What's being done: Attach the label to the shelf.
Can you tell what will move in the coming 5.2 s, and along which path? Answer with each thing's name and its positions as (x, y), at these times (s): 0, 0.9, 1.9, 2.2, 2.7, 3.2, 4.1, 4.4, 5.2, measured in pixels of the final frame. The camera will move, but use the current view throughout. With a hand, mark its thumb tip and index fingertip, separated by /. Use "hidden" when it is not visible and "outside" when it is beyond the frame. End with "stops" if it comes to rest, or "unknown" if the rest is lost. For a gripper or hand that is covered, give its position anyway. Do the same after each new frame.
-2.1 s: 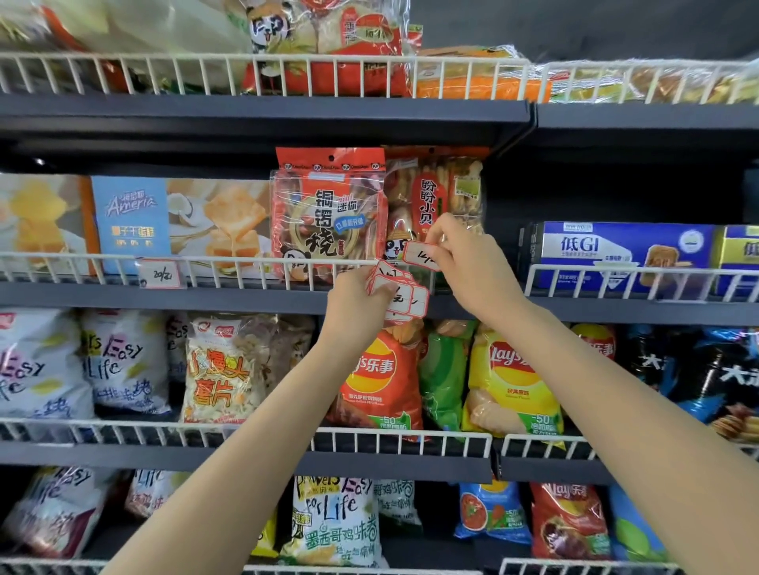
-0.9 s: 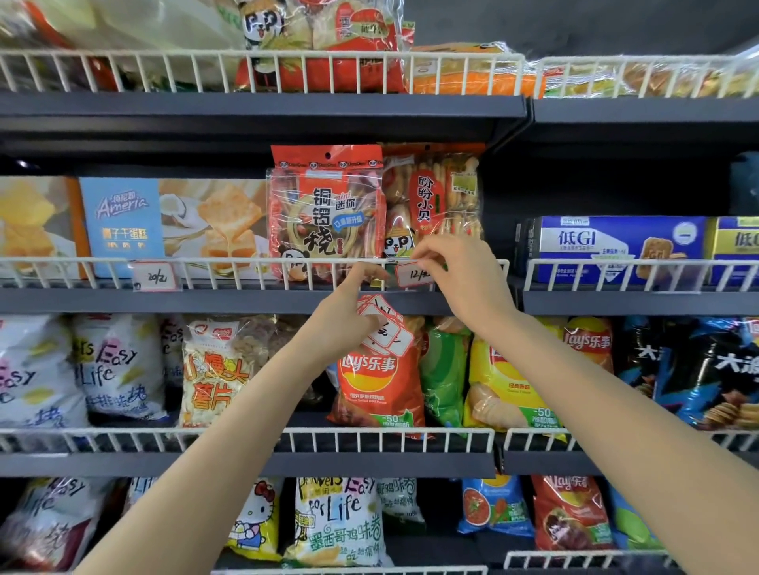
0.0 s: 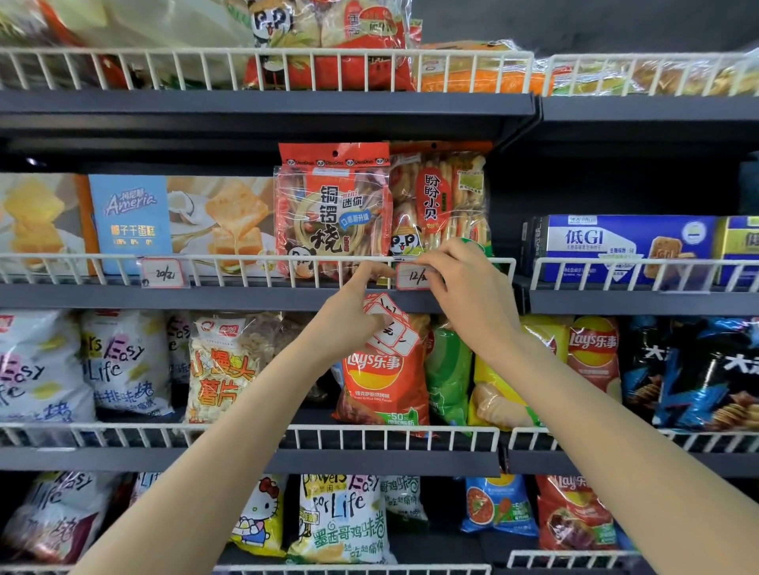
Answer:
stack of red-bordered price labels: (389, 322) (401, 288) (709, 282) (690, 292) (700, 295) (690, 301) (686, 313) (685, 313) (678, 298)
price label marked 12: (415, 276) hidden (392, 274) stops
price label marked 20: hidden (412, 297) (712, 282) (734, 251) (707, 252) (702, 240) (679, 279) stops
price label marked 8: hidden hidden hidden (710, 302) (719, 306) (711, 312) (705, 327) (706, 326) (700, 309)
left hand: (390, 315)/(396, 276) (397, 276)/(402, 271) (719, 275)/(728, 261) (693, 286)/(683, 272) (701, 287)/(694, 278) (695, 300)/(679, 272) (689, 308)/(693, 274) (689, 306)/(693, 273) (684, 293)/(662, 265)
right hand: (429, 270)/(419, 258) (429, 261)/(423, 245) (741, 268)/(732, 268) outside/(756, 239) (749, 236)/(731, 236) (737, 232)/(726, 219) (710, 261)/(698, 258) (714, 264)/(699, 255) (720, 281)/(699, 253)

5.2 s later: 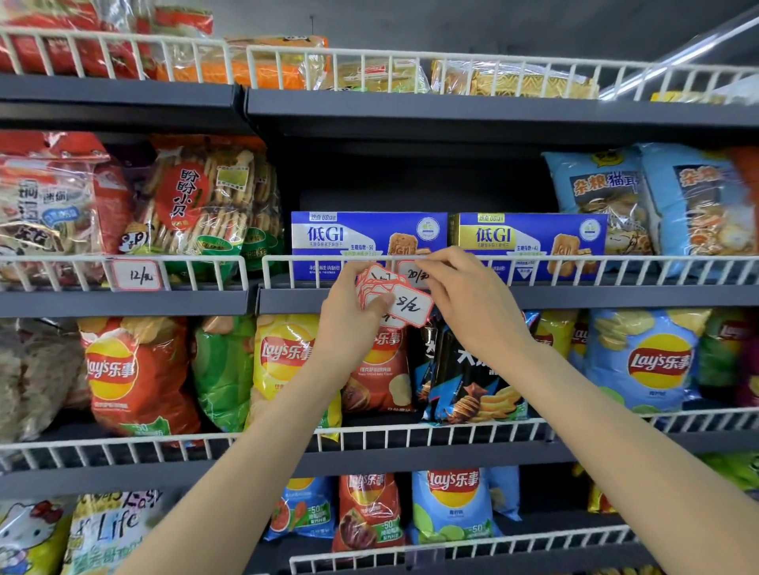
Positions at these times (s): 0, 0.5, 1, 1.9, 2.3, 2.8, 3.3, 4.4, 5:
stack of red-bordered price labels: (390, 294) (509, 283) (718, 281) outside outside outside outside outside outside
price label marked 8: (409, 305) (535, 295) (742, 287) outside outside outside outside stops
left hand: (392, 289)/(378, 261) (516, 279)/(510, 269) (740, 272)/(713, 266) outside outside outside outside outside outside
right hand: (425, 276)/(417, 248) (529, 289)/(536, 289) (749, 280)/outside outside outside outside outside outside outside

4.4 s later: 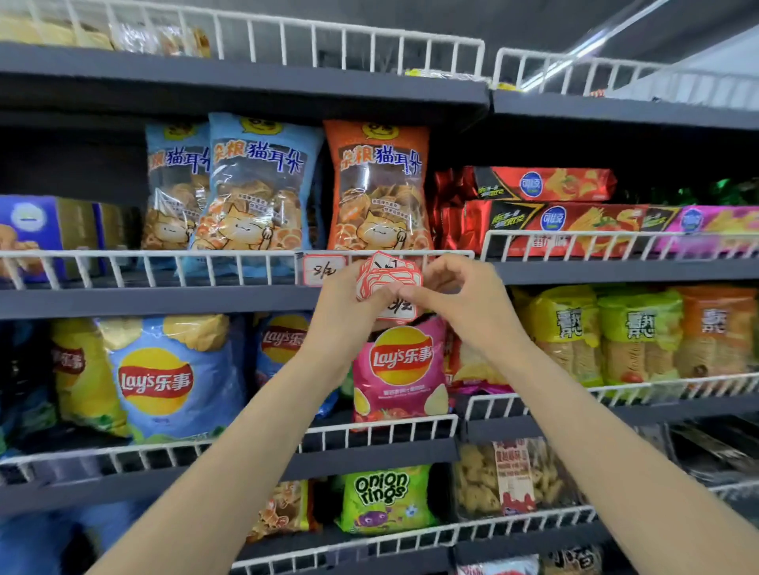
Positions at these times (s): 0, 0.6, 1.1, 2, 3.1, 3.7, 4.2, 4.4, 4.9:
stack of red-bordered price labels: (387, 282) (602, 266) (694, 267) (708, 283) (701, 286) (698, 286) (691, 264) (697, 264) (712, 317)
price label marked 18: (400, 303) (620, 272) (720, 238) (692, 243) (678, 249) (686, 249) (688, 248) (702, 247) (704, 248)
price label marked 5: hidden hidden (700, 279) (711, 297) (705, 298) (702, 297) (696, 276) (701, 275) (722, 325)
left hand: (397, 279)/(404, 267) (612, 257)/(597, 255) (697, 255)/(693, 255) (715, 273)/(710, 243) (710, 275)/(701, 247) (708, 275)/(699, 247) (698, 255)/(688, 238) (705, 254)/(692, 245) (705, 312)/(720, 307)
right hand: (392, 286)/(413, 290) (642, 257)/(636, 262) (751, 227)/(739, 233) (724, 222)/(704, 219) (705, 259)/(716, 238) (716, 245)/(712, 228) (726, 244)/(709, 230) (737, 247)/(717, 239) (724, 323)/(727, 318)

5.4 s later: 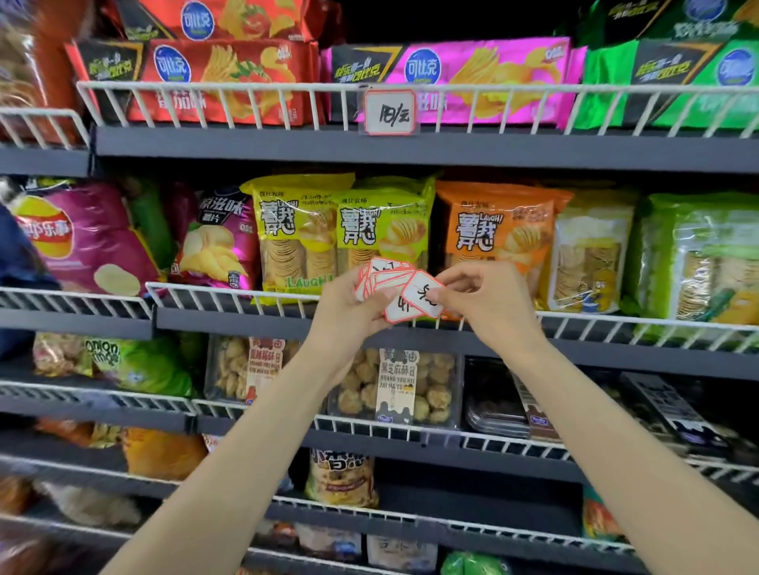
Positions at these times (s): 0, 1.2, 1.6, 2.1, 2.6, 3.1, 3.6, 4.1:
stack of red-bordered price labels: (385, 287) (380, 295) (337, 303) (65, 326) outside outside outside outside
price label marked 5: (425, 294) (409, 308) (383, 321) (117, 340) outside outside outside outside
left hand: (395, 289)/(401, 269) (393, 295)/(394, 273) (353, 308)/(352, 282) (85, 328)/(82, 303) outside outside outside outside
right hand: (425, 290)/(429, 287) (408, 310)/(417, 296) (377, 321)/(380, 302) (113, 343)/(120, 319) outside outside outside outside

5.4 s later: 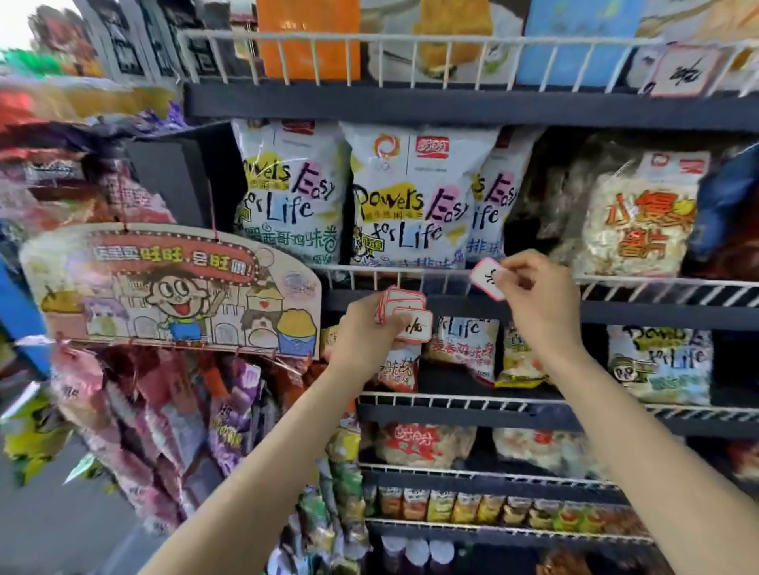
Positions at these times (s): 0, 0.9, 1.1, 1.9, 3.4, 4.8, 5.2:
stack of red-bordered price labels: (403, 312) (432, 319) (421, 322) (416, 327) (438, 310) (663, 319) (660, 312)
price label marked 5: (491, 277) (467, 272) (463, 263) (444, 289) (446, 285) (468, 287) (468, 287)
price label marked 4: (413, 325) (437, 333) (422, 338) (416, 340) (446, 323) (694, 274) (696, 270)
left hand: (404, 312)/(407, 307) (434, 313)/(424, 275) (419, 317)/(424, 280) (412, 317)/(423, 275) (441, 309)/(437, 299) (667, 320)/(653, 293) (665, 312)/(651, 293)
right hand: (498, 269)/(495, 268) (473, 265)/(479, 268) (472, 257)/(473, 259) (476, 301)/(458, 285) (474, 297)/(458, 274) (722, 270)/(709, 265) (730, 264)/(717, 261)

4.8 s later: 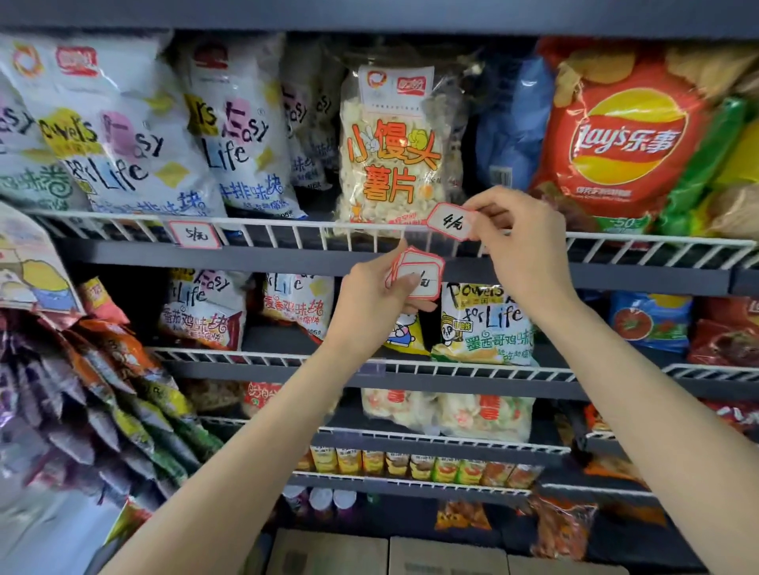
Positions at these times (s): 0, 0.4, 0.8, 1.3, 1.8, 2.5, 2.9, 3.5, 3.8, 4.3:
stack of red-bordered price labels: (415, 272) (411, 264) (422, 268) (405, 267) (398, 277) (397, 277) (401, 279) (446, 268) (572, 277) (720, 281)
price label marked 4: (452, 221) (449, 215) (447, 226) (443, 213) (434, 244) (423, 248) stops
price label marked 5: (419, 280) (415, 271) (426, 275) (406, 274) (401, 284) (399, 283) (405, 285) (464, 280) (598, 284) outside
left hand: (411, 273)/(414, 243) (408, 263)/(410, 242) (418, 268)/(418, 240) (403, 268)/(404, 247) (398, 278)/(408, 253) (400, 277)/(407, 247) (405, 277)/(408, 230) (464, 273)/(468, 257) (584, 267)/(597, 261) (724, 282)/(734, 271)
right hand: (469, 215)/(458, 209) (471, 207)/(461, 204) (462, 214)/(459, 217) (460, 196)/(455, 199) (450, 231)/(444, 220) (458, 255)/(443, 237) (453, 275)/(443, 234) (465, 281)/(476, 285) (602, 280)/(605, 302) outside

